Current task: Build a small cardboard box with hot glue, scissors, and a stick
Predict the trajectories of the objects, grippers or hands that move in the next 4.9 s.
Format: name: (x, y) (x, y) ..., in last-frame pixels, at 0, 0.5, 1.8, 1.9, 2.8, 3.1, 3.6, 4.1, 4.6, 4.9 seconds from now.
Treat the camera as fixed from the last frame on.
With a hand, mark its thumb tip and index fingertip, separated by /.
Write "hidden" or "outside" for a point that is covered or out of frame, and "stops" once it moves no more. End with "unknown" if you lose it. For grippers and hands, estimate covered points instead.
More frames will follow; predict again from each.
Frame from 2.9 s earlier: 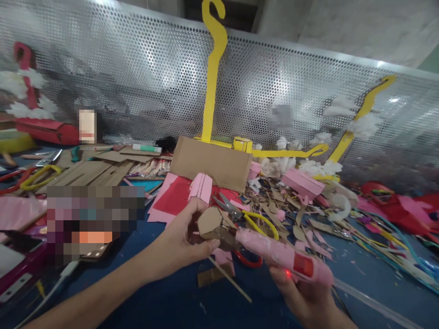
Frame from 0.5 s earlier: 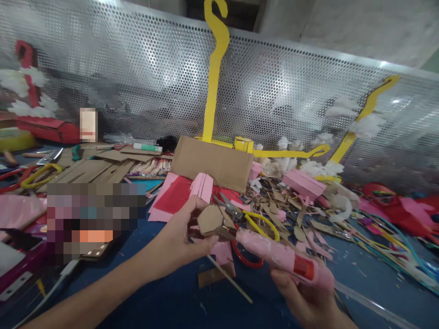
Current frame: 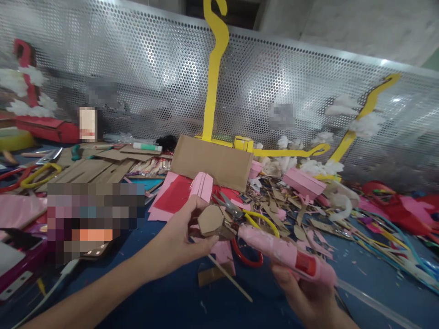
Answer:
brown cardboard box: (216, 224) (215, 222) (215, 219) (214, 218) (203, 203) (202, 201) (202, 201) (202, 202) (205, 203) (204, 210)
pink hot glue gun: (287, 254) (283, 252) (283, 245) (282, 244) (282, 243) (282, 243) (280, 251) (280, 261) (279, 249) (280, 249)
left hand: (220, 238)/(215, 215) (218, 233)/(210, 217) (211, 210)/(211, 199) (209, 207)/(210, 199) (193, 190)/(199, 193) (192, 186)/(199, 188) (191, 187)/(199, 194) (191, 188)/(197, 195) (198, 194)/(199, 192) (198, 200)/(204, 195)
right hand: (272, 268)/(266, 259) (268, 266)/(263, 250) (268, 257)/(261, 249) (268, 256)/(259, 252) (267, 257)/(261, 250) (268, 255)/(259, 247) (269, 266)/(262, 254) (265, 270)/(261, 268) (266, 261)/(262, 254) (267, 260)/(261, 253)

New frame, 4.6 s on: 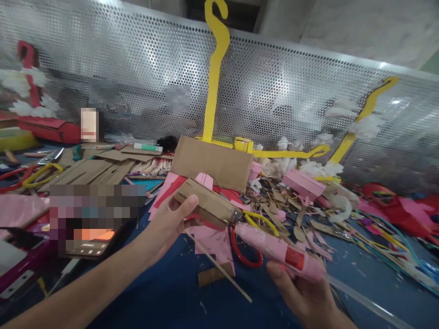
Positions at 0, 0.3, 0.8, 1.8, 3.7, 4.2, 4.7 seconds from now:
brown cardboard box: (205, 204) (205, 210) (208, 228) (207, 248) (205, 247) stops
pink hot glue gun: (279, 249) (279, 250) (282, 251) (287, 245) (288, 244) (284, 243) (277, 253)
left hand: (198, 194)/(200, 192) (199, 200)/(205, 196) (212, 207)/(218, 213) (219, 221)/(222, 231) (214, 218)/(211, 226) (214, 217)/(212, 225) (216, 217)/(215, 228)
right hand: (266, 262)/(262, 255) (267, 261)/(261, 254) (270, 267)/(265, 248) (270, 254)/(261, 251) (272, 256)/(262, 245) (270, 255)/(259, 247) (265, 265)/(260, 263)

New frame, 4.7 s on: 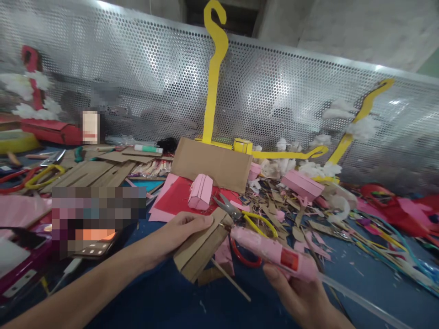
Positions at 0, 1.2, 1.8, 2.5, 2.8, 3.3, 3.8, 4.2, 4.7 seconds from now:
pink hot glue gun: (274, 252) (272, 252) (269, 255) (273, 247) (262, 263) (261, 261) (261, 260) (266, 253) (266, 252)
left hand: (214, 217)/(214, 228) (215, 216)/(215, 227) (214, 215)/(215, 227) (214, 215)/(216, 225) (214, 215)/(216, 225) (214, 214)/(217, 223) (215, 215)/(219, 221) stops
right hand: (262, 264)/(257, 263) (262, 263)/(256, 263) (258, 266)/(251, 270) (261, 257)/(251, 249) (254, 274)/(248, 278) (253, 272)/(253, 283) (255, 272)/(253, 281) (256, 266)/(253, 275) (257, 263)/(250, 270)

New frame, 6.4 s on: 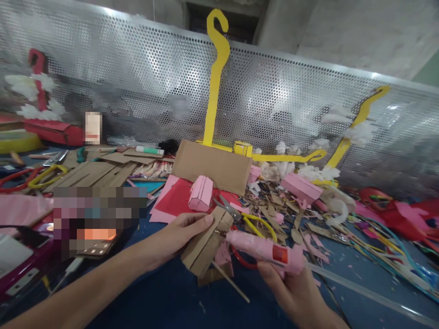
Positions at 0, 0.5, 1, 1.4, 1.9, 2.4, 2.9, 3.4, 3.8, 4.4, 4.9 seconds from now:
pink hot glue gun: (265, 249) (274, 235) (256, 262) (258, 257) (251, 273) (257, 257) (252, 265) (251, 270) (249, 275) (259, 250) (256, 259)
right hand: (256, 260)/(244, 254) (266, 246)/(255, 254) (250, 276)/(247, 283) (251, 268)/(239, 268) (251, 288)/(253, 297) (251, 271)/(244, 277) (249, 277)/(248, 288) (249, 281)/(248, 291) (249, 292)/(251, 298) (252, 260)/(247, 267) (251, 273)/(242, 277)

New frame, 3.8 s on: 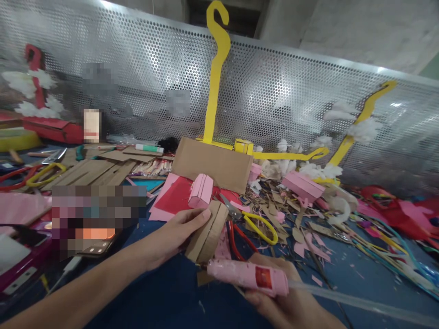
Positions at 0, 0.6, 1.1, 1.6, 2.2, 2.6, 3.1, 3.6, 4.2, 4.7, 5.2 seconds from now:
brown cardboard box: (206, 235) (206, 235) (207, 235) (206, 235) (206, 226) (209, 216) (216, 222) stops
pink hot glue gun: (249, 275) (259, 249) (257, 258) (255, 261) (255, 245) (264, 224) stops
left hand: (213, 210)/(213, 214) (213, 211)/(216, 214) (213, 210)/(217, 215) (212, 210)/(215, 214) (209, 209)/(211, 210) (205, 205)/(208, 207) (216, 220)/(217, 220) (217, 221)/(219, 218) (216, 221)/(217, 217) (217, 222)/(218, 216) (218, 224)/(219, 216)
right hand: (250, 293)/(251, 298) (253, 259)/(247, 267) (251, 273)/(242, 277) (251, 273)/(251, 285) (252, 258)/(241, 259) (265, 233)/(262, 253) stops

